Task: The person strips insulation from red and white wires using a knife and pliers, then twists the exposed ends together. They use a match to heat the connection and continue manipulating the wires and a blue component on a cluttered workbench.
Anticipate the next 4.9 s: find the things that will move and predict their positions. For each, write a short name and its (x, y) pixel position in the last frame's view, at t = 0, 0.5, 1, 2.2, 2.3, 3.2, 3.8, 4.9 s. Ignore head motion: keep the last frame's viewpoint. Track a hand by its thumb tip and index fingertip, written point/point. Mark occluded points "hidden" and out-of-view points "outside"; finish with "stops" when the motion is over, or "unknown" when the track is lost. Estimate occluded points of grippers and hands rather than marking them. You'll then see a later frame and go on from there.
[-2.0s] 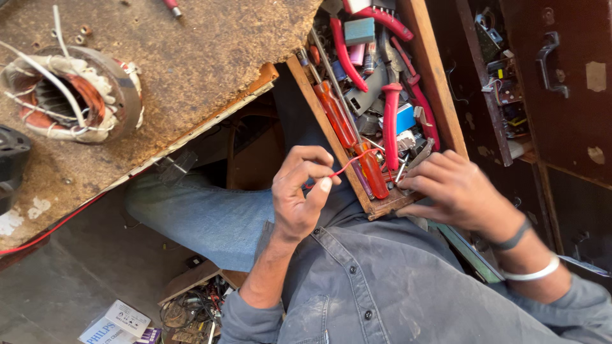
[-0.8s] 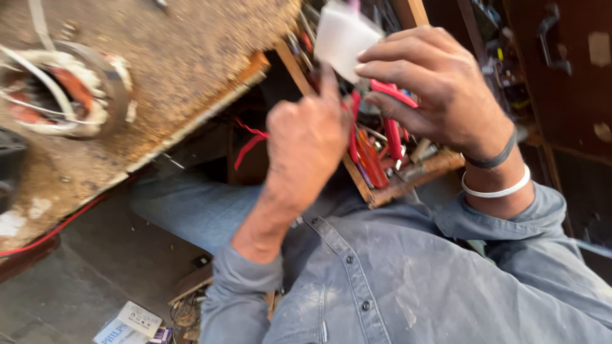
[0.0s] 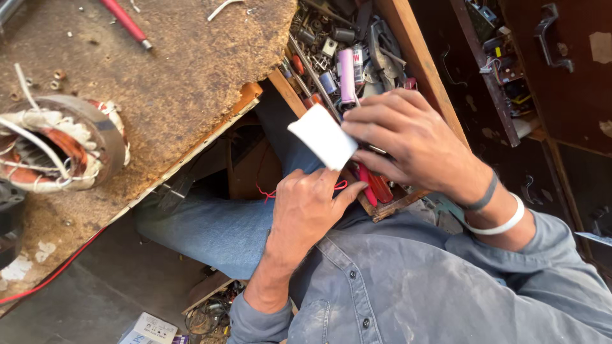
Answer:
red wire: (273, 194) (318, 175) (323, 150) (251, 140) (252, 137) (269, 176) (321, 218) (196, 270)
blue matchbox: (389, 124) (389, 124) (389, 124) (389, 124) (389, 124) (414, 103) (465, 162) (201, 193)
red-handled side cutters: (365, 172) (377, 154) hidden (269, 49) (269, 49) (269, 49) (269, 49) hidden
large red-handled pliers: (392, 75) (392, 75) (392, 75) (353, 68) (361, 51) (361, 51) (361, 51) hidden
left hand: (362, 185)/(341, 164) (357, 163)/(325, 136) (356, 146)/(317, 93) (352, 124)/(339, 70) (356, 125)/(339, 67) (382, 200)/(357, 149) (400, 215)/(416, 199) (199, 237)/(171, 226)
right hand: (356, 157)/(346, 122) (408, 158)/(408, 130) unknown

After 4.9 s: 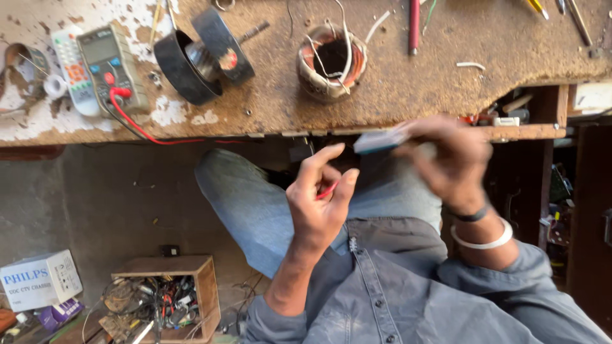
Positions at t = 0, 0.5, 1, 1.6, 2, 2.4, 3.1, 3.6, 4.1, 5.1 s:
red wire: (326, 192) (322, 192) (316, 174) (296, 186) (358, 184) (405, 186) (407, 183) (407, 177) (415, 145) (380, 169)
blue matchbox: (380, 142) (437, 60) stops
left hand: (351, 170)/(338, 151) (314, 194)/(322, 200) (234, 183)/(250, 184) (146, 233)/(184, 249) (301, 239)/(313, 225) (400, 196)/(408, 182) (395, 205)/(397, 187) (419, 211)/(412, 201) (430, 241)/(407, 222) (403, 180)/(390, 170)
right hand: (404, 139)/(410, 128) (361, 191)/(362, 175) (391, 163)/(390, 156) (489, 119)/(497, 112) (507, 80)/(507, 72) (463, 138)/(459, 121) outside outside outside/(464, 0) (397, 174)/(389, 144)

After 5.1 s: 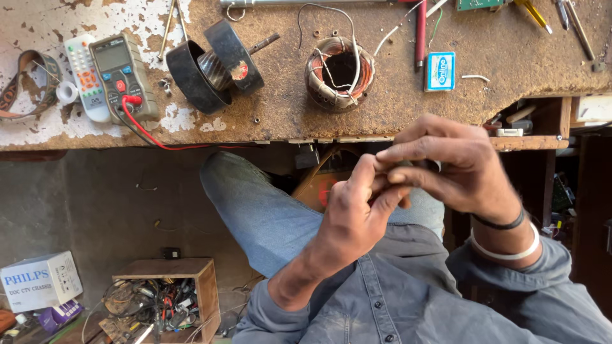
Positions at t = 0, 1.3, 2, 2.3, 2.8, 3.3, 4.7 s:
red wire: (382, 177) (380, 194) (418, 116) (459, 60) (449, 44) (456, 36) (385, 176)
left hand: (405, 188)/(391, 177) (344, 210)/(343, 205) (324, 142)/(317, 143) (340, 66)/(331, 74) (357, 47)/(344, 50) (364, 48)/(351, 49) (383, 183)/(378, 178)
right hand: (399, 182)/(392, 152) (457, 195)/(440, 157) (527, 84)/(525, 91) (594, 59)/(580, 73) (576, 34)/(561, 59) (579, 26)/(559, 54) (401, 176)/(402, 171)

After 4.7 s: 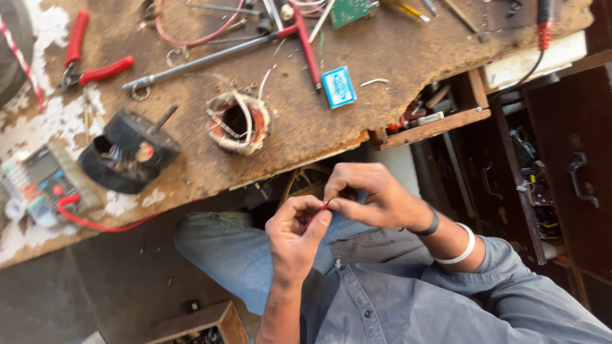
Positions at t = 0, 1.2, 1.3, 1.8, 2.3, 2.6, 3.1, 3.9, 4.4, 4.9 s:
red wire: (322, 207) (259, 259) (268, 267) (270, 222) (294, 228) (283, 236) (277, 249) (296, 254) (290, 260) (274, 242)
red-handled wire stripper pliers: (86, 65) (86, 65) (86, 65) outside (416, 71) (396, 204) (319, 220) (321, 223) stops
left hand: (326, 213)/(321, 208) (260, 257)/(259, 251) (260, 262)/(260, 258) (273, 226)/(270, 222) (292, 237)/(288, 236) (293, 231)/(288, 233) (296, 242)/(286, 234) (307, 247)/(287, 240) (311, 248)/(295, 245) (290, 218)/(287, 251)
right hand: (332, 207)/(333, 201) (40, 32)/outside (57, 67)/outside outside (422, 63)/(383, 72) (363, 220)/(367, 216) (295, 225)/(282, 208) (290, 238)/(277, 206) (287, 242)/(299, 228) (299, 217)/(294, 218)

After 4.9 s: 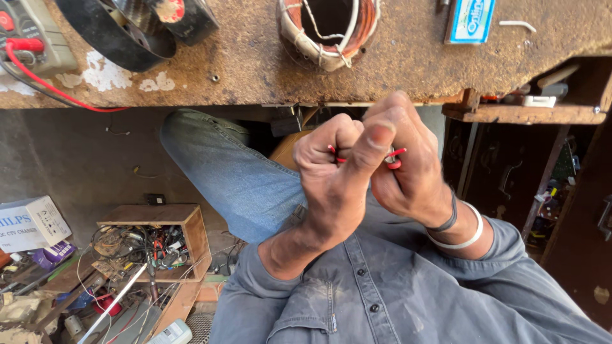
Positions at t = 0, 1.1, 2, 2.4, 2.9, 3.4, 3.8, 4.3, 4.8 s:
red wire: (344, 160) (332, 171) (349, 157) (342, 147) (389, 208) (394, 218) (385, 229) (393, 207) (356, 182)
red-handled wire stripper pliers: (393, 158) (487, 189) (492, 151) (560, 102) (394, 145) (406, 161) (409, 163) (417, 179) hidden
left hand: (386, 135)/(350, 175) (368, 143)/(329, 177) (314, 157)/(335, 146) (292, 146)/(323, 146) (373, 170)/(392, 197) (398, 183)/(402, 202) (395, 175)/(368, 205) (385, 197)/(371, 219) (344, 170)/(328, 198)
right hand: (372, 139)/(370, 137) (406, 181)/(449, 158) (422, 140)/(451, 137) (486, 79)/(519, 83) (358, 171)/(361, 115) (367, 204)/(376, 138) (369, 157)/(390, 150) (370, 181)/(394, 169) (385, 147)/(415, 106)

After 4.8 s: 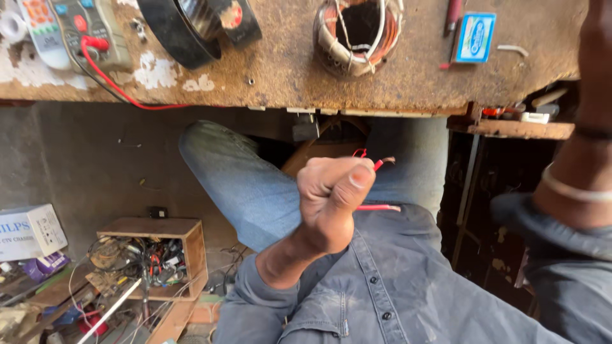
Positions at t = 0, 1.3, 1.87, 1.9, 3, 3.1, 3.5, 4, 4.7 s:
red wire: (368, 182) (352, 168) (191, 111) (177, 101) (263, 40) (272, 80) (403, 161) (367, 180) (349, 172)
blue matchbox: (474, 38) (474, 38) (481, 43) (483, 39) (508, 11) (494, 15) stops
left hand: (360, 169)/(342, 198) (344, 144)/(345, 162) (206, 98)/(206, 75) (208, 69)/(202, 46) (255, 0)/outside (276, 57)/(254, 44) (396, 174)/(394, 165) (361, 176)/(366, 161) (338, 181)/(339, 168)
right hand: (395, 151)/(420, 116) (398, 101)/(409, 96) (462, 72)/outside (462, 71)/outside (491, 29)/outside (499, 33)/outside (411, 172)/(421, 157) outside outside

